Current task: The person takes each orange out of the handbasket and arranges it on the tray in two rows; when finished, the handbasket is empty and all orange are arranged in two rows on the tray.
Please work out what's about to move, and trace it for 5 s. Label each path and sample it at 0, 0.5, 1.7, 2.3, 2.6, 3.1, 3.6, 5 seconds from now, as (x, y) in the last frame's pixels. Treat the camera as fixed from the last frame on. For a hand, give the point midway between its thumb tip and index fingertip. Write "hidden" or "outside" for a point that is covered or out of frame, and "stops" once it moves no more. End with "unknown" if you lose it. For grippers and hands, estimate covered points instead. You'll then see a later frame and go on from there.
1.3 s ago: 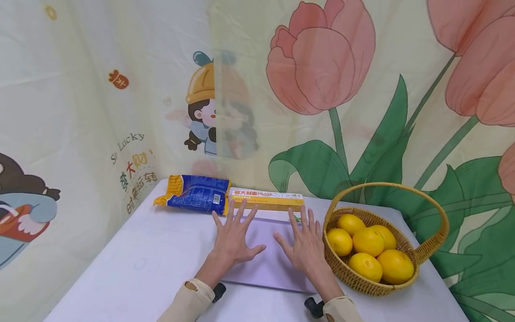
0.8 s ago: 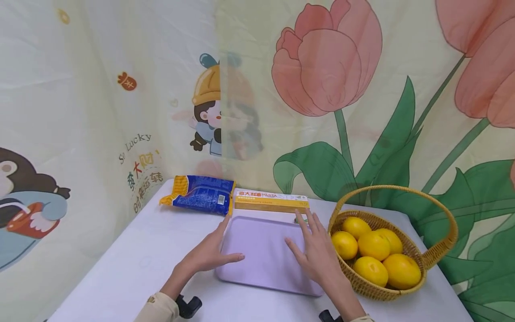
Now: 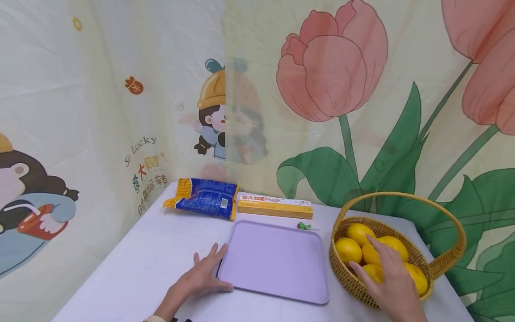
orange: (372, 252) (372, 252) (382, 245) (303, 229) (263, 228) (250, 227) stops
right hand: (358, 251) (386, 246) (384, 237) (304, 223) (262, 223) (246, 224) (244, 222) (262, 220)

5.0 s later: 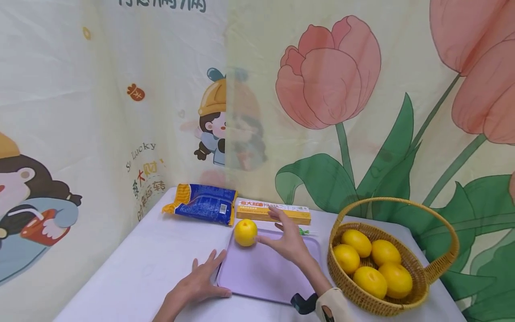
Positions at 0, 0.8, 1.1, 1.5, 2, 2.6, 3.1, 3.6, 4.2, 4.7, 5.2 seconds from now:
orange: (396, 280) (396, 280) (396, 280) (396, 279) (391, 270) (384, 257) (313, 236) (281, 236) (277, 236) stops
right hand: (261, 224) (397, 256) (398, 267) (393, 272) unknown

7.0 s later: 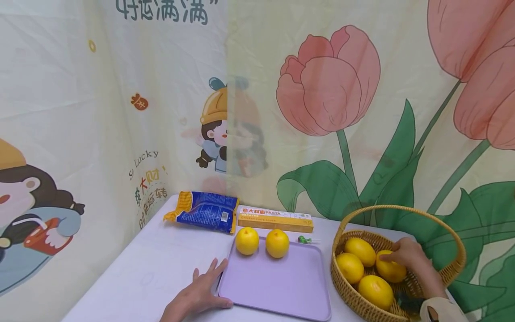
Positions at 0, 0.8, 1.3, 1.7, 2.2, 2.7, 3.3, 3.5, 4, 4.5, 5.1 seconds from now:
orange: hidden hidden (385, 257) (350, 253) (315, 248) (307, 247) stops

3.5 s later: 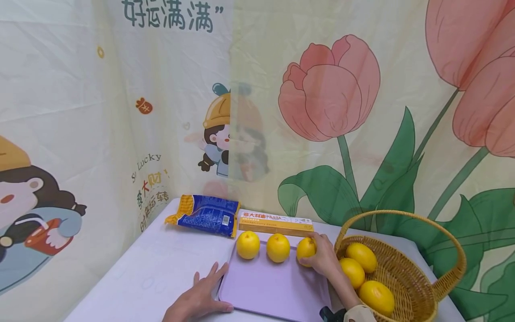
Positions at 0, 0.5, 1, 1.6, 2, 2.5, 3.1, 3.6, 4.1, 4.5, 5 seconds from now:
right hand: (303, 248) (302, 247) (302, 247) (298, 250) (299, 248) (310, 256) (353, 244) (353, 244) (355, 252) (360, 247) (366, 245)

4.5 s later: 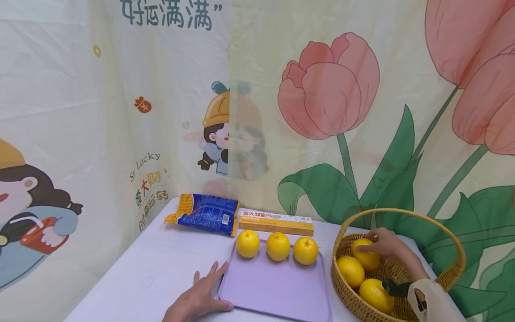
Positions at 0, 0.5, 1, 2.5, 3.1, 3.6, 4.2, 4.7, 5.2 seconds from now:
orange: (365, 255) (369, 253) (292, 271) (242, 276) stops
right hand: (360, 246) (366, 243) (290, 264) (239, 271) (238, 271) (259, 269) (332, 254) (346, 250) (342, 258)

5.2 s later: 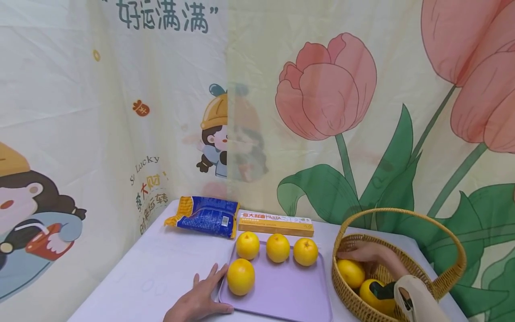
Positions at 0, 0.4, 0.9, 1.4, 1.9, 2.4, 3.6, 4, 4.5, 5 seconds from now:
orange: (351, 273) (351, 272) (360, 258) (347, 262) (293, 278) (282, 286) (277, 292) (281, 285) stops
right hand: (342, 259) (345, 258) (357, 247) (342, 256) (289, 276) (276, 285) (271, 292) (275, 285) stops

